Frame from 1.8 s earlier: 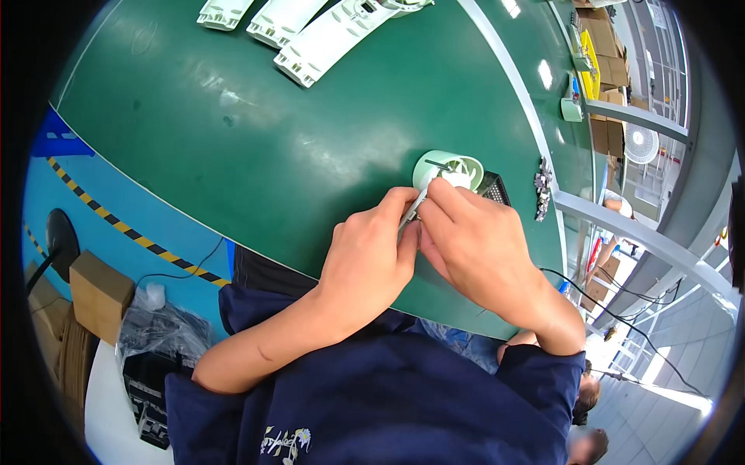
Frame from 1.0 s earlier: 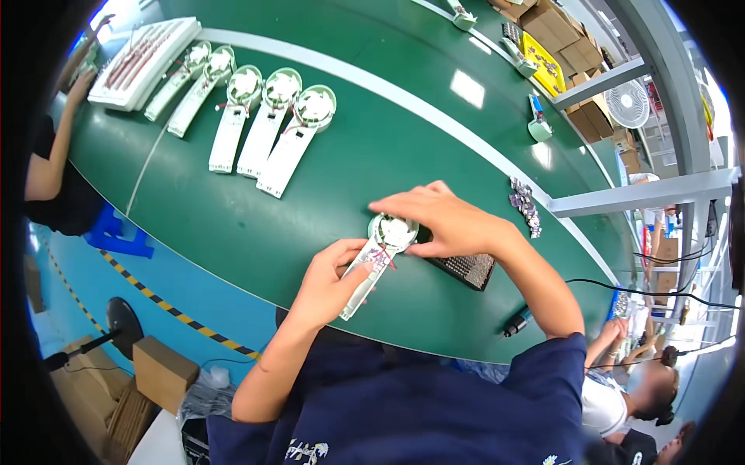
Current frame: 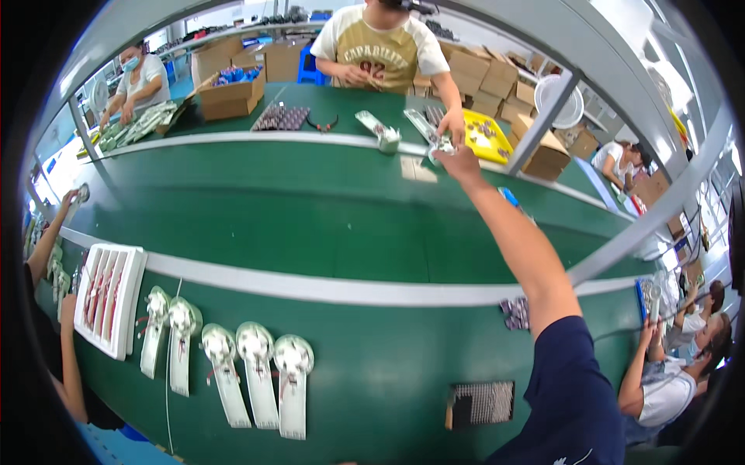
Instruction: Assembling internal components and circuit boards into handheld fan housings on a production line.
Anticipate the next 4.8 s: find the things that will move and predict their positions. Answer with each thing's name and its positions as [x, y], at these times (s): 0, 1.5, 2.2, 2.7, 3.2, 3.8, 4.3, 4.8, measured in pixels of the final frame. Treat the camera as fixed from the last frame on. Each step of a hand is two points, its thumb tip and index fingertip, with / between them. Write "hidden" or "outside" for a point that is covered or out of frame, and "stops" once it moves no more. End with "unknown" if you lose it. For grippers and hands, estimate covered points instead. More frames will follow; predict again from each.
pale green handheld fan housing: [293, 384] [293, 384] [301, 373] [400, 352] [415, 382] stops
pale green handheld fan housing: [258, 372] [258, 372] [258, 372] [258, 372] [258, 372] [270, 359] [291, 358] [361, 369]
pale green handheld fan housing: [226, 374] [226, 374] [226, 374] [226, 374] [226, 374] [237, 366] [254, 366] [324, 370]
pale green handheld fan housing: [180, 344] [180, 344] [192, 315] [193, 317] [197, 324] [204, 329] [218, 328] [287, 328]
pale green handheld fan housing: [154, 330] [154, 330] [167, 315] [168, 316] [171, 323] [177, 327] [190, 327] [252, 325]
left hand: outside [214, 387]/[196, 378] [204, 339]/[181, 323] [206, 340]/[183, 329] [209, 345]/[184, 331] [223, 348]/[195, 336] [238, 347]/[211, 336] [300, 346]/[269, 336]
right hand: [429, 151]/[449, 154] [321, 343]/[329, 289] [306, 356]/[304, 351] [396, 333]/[394, 328] [427, 344]/[434, 328] [256, 351]/[218, 306] [271, 343]/[237, 305] [341, 341]/[317, 304]

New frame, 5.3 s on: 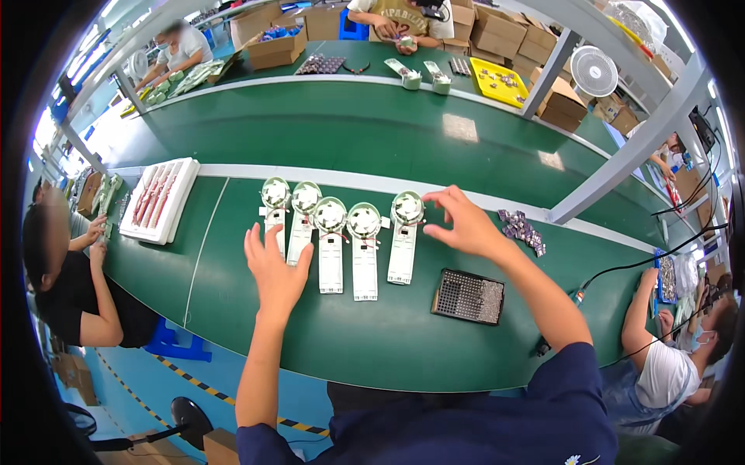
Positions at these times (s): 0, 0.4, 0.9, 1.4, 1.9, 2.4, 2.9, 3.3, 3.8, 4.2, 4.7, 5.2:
pale green handheld fan housing: [404, 236] [406, 238] [405, 278] [411, 333] [417, 330] [411, 331] [417, 328] stops
small purple circuit board: hidden hidden hidden hidden hidden [541, 253] [459, 321] [434, 339] [439, 336] [437, 333] [423, 337] [421, 337]
left hand: [307, 250]/[280, 233] [399, 292]/[391, 270] [388, 315]/[375, 286] [399, 346]/[396, 321] [401, 334]/[404, 326] [396, 330]/[400, 325] [405, 327]/[406, 323] stops
right hand: [427, 233]/[424, 198] [399, 234]/[407, 220] [411, 278]/[411, 272] [406, 340]/[403, 331] [419, 342]/[421, 333] [536, 259]/[550, 244] [469, 327]/[458, 304] [427, 352]/[437, 325] [434, 343]/[442, 322] [440, 343]/[436, 316] [422, 351]/[425, 326] [425, 351]/[427, 329]

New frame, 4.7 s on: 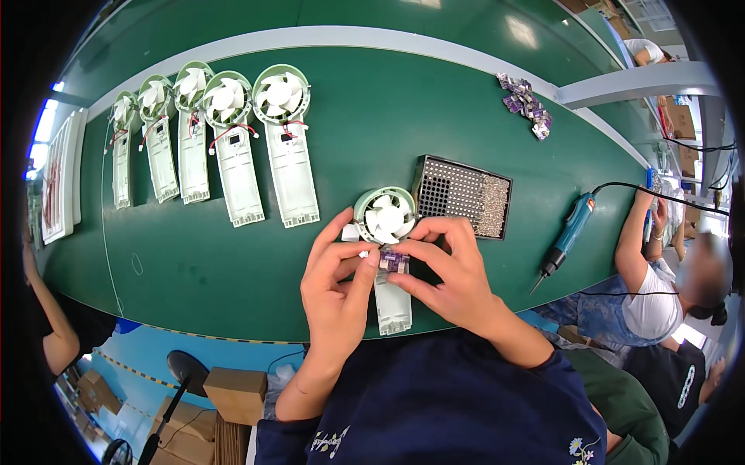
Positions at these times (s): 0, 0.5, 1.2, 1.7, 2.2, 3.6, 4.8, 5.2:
small purple circuit board: [395, 263] [392, 262] [410, 241] outside outside [393, 262] stops
left hand: [371, 254]/[371, 245] [372, 253]/[371, 245] [359, 273]/[366, 243] outside outside [371, 248]/[383, 234] [361, 251]/[386, 235] [362, 251]/[385, 236]
right hand: [395, 279]/[397, 248] [398, 278]/[400, 253] [417, 256]/[419, 222] [418, 7]/outside outside [403, 274]/[402, 248] [413, 274]/[406, 250] [412, 272]/[403, 253]

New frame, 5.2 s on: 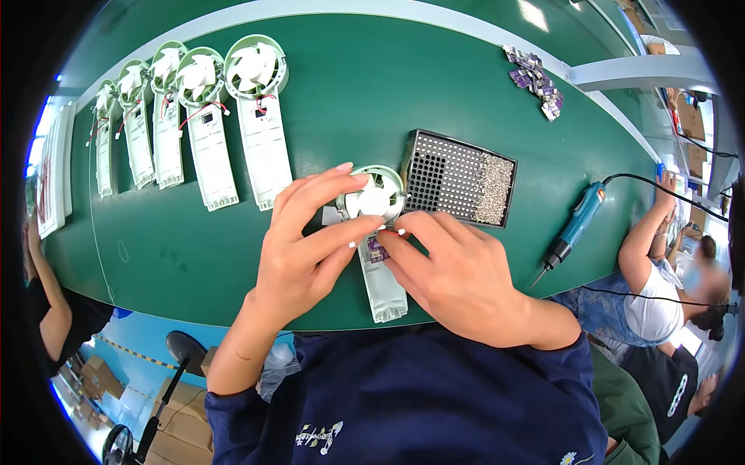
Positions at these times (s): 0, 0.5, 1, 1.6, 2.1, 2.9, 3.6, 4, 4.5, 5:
pale green handheld fan housing: [377, 242] [377, 241] [376, 232] [370, 236] [384, 237] [382, 235] [386, 236] [390, 231] stops
small purple circuit board: [377, 249] [377, 249] [377, 237] [375, 239] [388, 242] [387, 242] [389, 241] [393, 236] stops
teal electric screwdriver: [575, 226] [575, 226] [575, 226] [575, 226] [606, 213] [598, 181] [588, 155] [622, 300] [560, 336] [542, 345]
left hand: [348, 235]/[372, 219] [359, 251]/[376, 221] [373, 251]/[326, 208] [371, 240]/[321, 193] [382, 245]/[333, 196] [377, 244]/[330, 193] [381, 241]/[330, 192] [382, 244]/[334, 186] stops
right hand: [402, 259]/[392, 238] [400, 255]/[393, 238] [396, 248]/[390, 229] [471, 230]/[495, 191] [598, 221]/[590, 206] [626, 267]/[594, 103] [582, 231]/[536, 87] unknown

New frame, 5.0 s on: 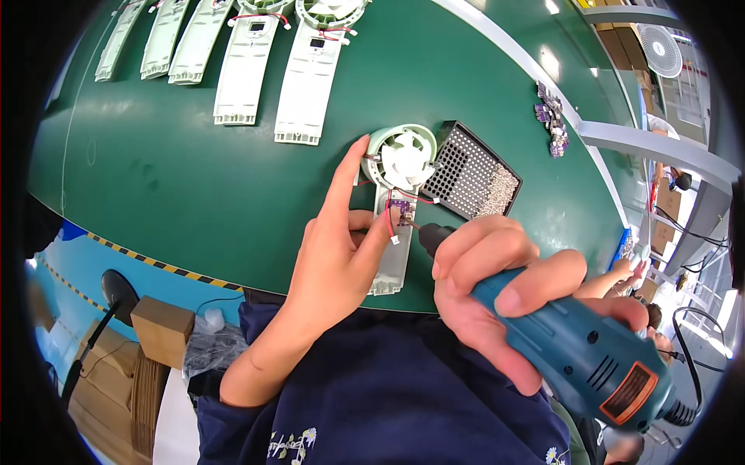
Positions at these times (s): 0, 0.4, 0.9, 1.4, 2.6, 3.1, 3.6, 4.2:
pale green handheld fan housing: [395, 207] [394, 206] [391, 206] [382, 206] [362, 206] [369, 201] [378, 198] [383, 195]
small purple circuit board: [400, 212] [399, 210] [394, 211] [384, 211] [363, 213] [369, 210] [379, 209] [381, 206]
teal electric screwdriver: [553, 331] [577, 319] [547, 241] [551, 245] stops
left hand: [387, 218]/[353, 146] [385, 216]/[359, 142] [392, 218]/[353, 143] [383, 218]/[350, 147] [364, 228]/[345, 168] [366, 225]/[350, 168] [369, 227]/[362, 195] [377, 221]/[366, 196]
right hand: [517, 412]/[655, 305] [555, 409]/[660, 295] [547, 227]/[568, 222] [426, 232]/[432, 198] [393, 231]/[385, 205] [393, 227]/[390, 193] [403, 227]/[394, 211] [415, 232]/[402, 218]

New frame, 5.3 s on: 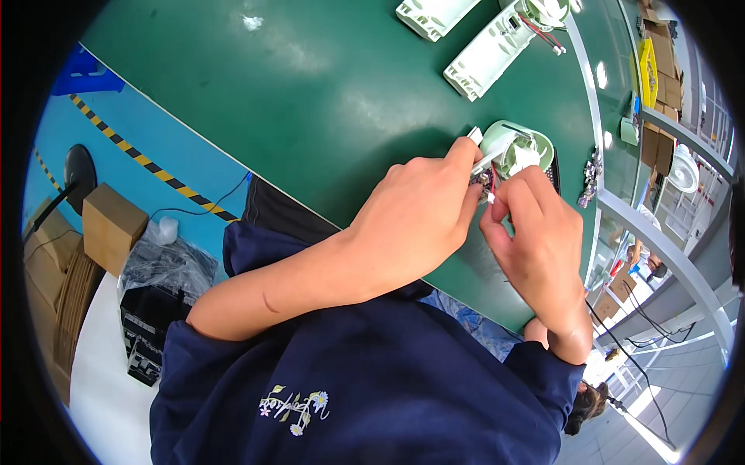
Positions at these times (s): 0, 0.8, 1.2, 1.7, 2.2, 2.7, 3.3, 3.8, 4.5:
pale green handheld fan housing: [491, 174] [492, 174] [489, 171] [485, 169] [469, 172] [474, 170] [477, 171] [475, 162] [482, 168]
left hand: [474, 187]/[473, 166] [472, 189]/[471, 167] [472, 189]/[466, 167] [467, 186]/[463, 166] [456, 189]/[455, 165] [465, 190]/[459, 164] [469, 188]/[463, 170] [473, 187]/[469, 164] [466, 179]/[462, 155]
right hand: [500, 211]/[507, 210] [497, 220]/[504, 213] [492, 218]/[493, 204] [493, 203]/[496, 193] [485, 197]/[479, 181] [495, 196]/[488, 178] [500, 190]/[508, 186] [493, 186]/[499, 167] [534, 195]/[537, 130]

